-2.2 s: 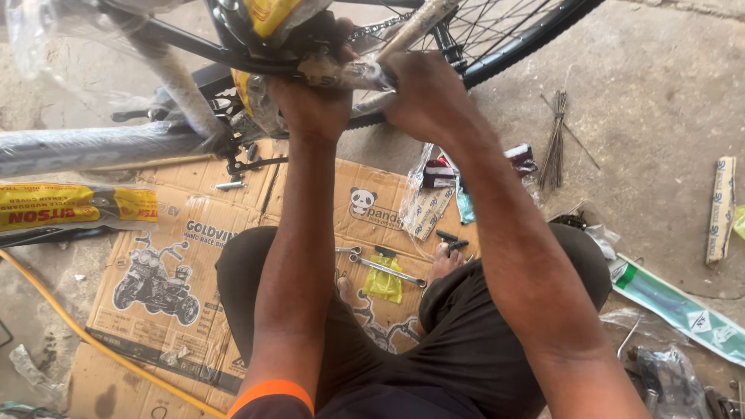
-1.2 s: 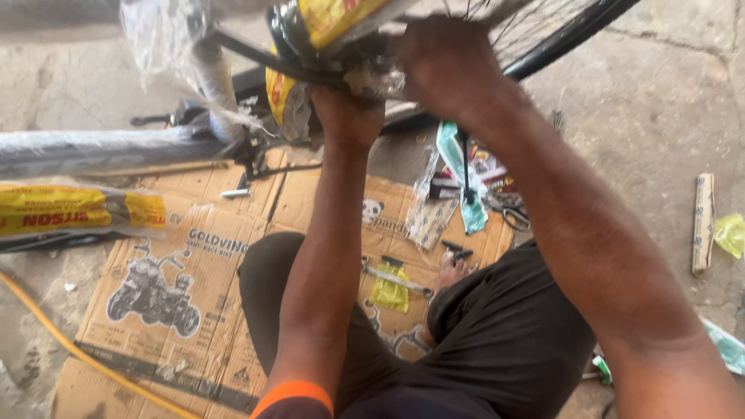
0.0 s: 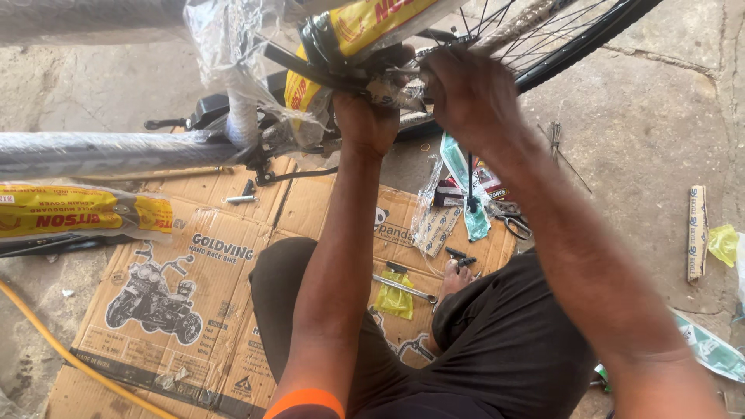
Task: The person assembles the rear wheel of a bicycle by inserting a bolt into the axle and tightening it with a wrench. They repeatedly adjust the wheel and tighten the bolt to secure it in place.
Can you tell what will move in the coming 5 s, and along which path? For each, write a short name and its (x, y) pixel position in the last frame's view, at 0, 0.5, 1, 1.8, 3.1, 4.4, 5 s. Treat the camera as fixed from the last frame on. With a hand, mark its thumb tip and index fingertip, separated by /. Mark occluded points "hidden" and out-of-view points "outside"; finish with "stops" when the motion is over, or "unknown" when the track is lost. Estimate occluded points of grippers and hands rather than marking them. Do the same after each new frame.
small silver open-end wrench: (419, 77) (419, 92) (411, 97) (404, 75) (408, 74) (611, 14) (581, 25)
bicycle in protective wrapping: (317, 76) (314, 74) (305, 76) (301, 75) (314, 73) (300, 73) (316, 75)
left hand: (357, 65)/(380, 45) (347, 63)/(373, 44) (327, 63)/(360, 47) (324, 65)/(356, 43) (360, 72)/(375, 55) (395, 76)/(394, 79) (402, 79)/(407, 81)
right hand: (427, 71)/(429, 74) (428, 94)/(425, 93) (418, 96)/(419, 93) (423, 70)/(417, 69) (420, 77)/(426, 82) outside (519, 21)/(504, 28)

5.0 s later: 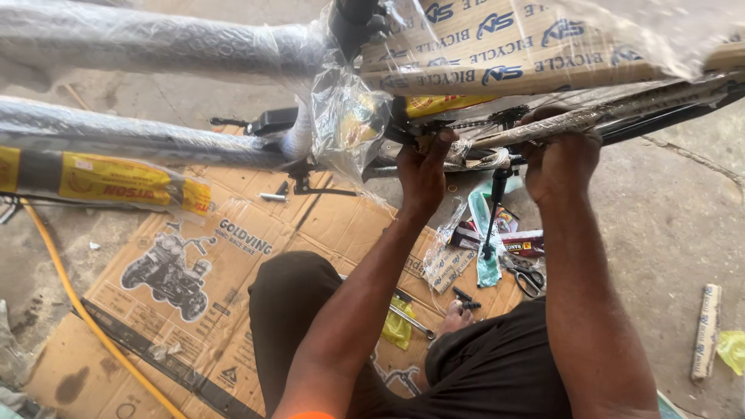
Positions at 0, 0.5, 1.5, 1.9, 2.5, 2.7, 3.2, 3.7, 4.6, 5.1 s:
small silver open-end wrench: (614, 122) (583, 127) (466, 151) (464, 127) hidden hidden hidden hidden hidden hidden
left hand: (446, 134)/(450, 137) (447, 125)/(445, 122) (403, 114)/(425, 98) (406, 118)/(425, 102) (411, 121)/(429, 111) (411, 115)/(433, 108) (407, 117)/(423, 109) (407, 123)/(424, 106) (418, 116)/(432, 105) (410, 125)/(418, 115)
right hand: (558, 109)/(544, 112) (536, 133)/(540, 115) (474, 152)/(468, 142) (470, 141)/(464, 129) (471, 140)/(473, 144) (467, 136)/(475, 146) (459, 133)/(464, 131) (468, 144)/(471, 143) (472, 129)/(483, 135) (476, 135)/(480, 134)

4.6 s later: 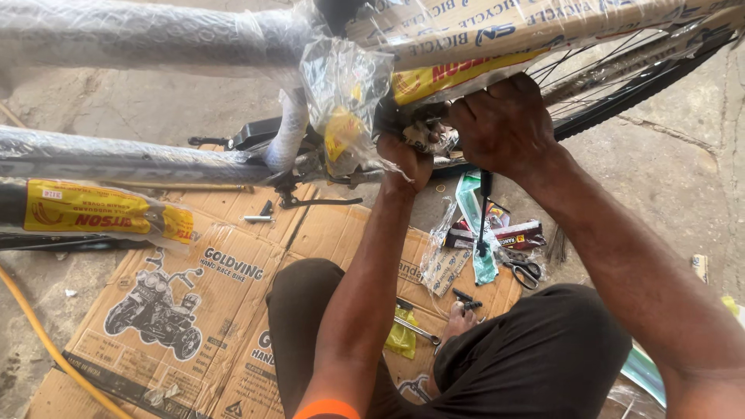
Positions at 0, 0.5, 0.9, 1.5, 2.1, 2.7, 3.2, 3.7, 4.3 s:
small silver open-end wrench: hidden hidden (507, 115) (532, 99) (642, 113) hidden hidden (548, 292) (533, 290)
bicycle in protective wrapping: (361, 114) (356, 107) (345, 107) (346, 108) (434, 151) stops
left hand: (399, 108)/(411, 95) (390, 119)/(397, 108) (397, 146)/(397, 135) (421, 115)/(418, 113) (486, 162)/(481, 170) (656, 208)/(659, 219) (616, 304)/(610, 302) (557, 289)/(550, 287) (542, 280)/(536, 278)
right hand: (455, 113)/(467, 118) (461, 119)/(465, 118) (498, 120)/(499, 117) (521, 104)/(517, 111) (621, 110)/(620, 107) outside (673, 405)/(668, 391) outside outside

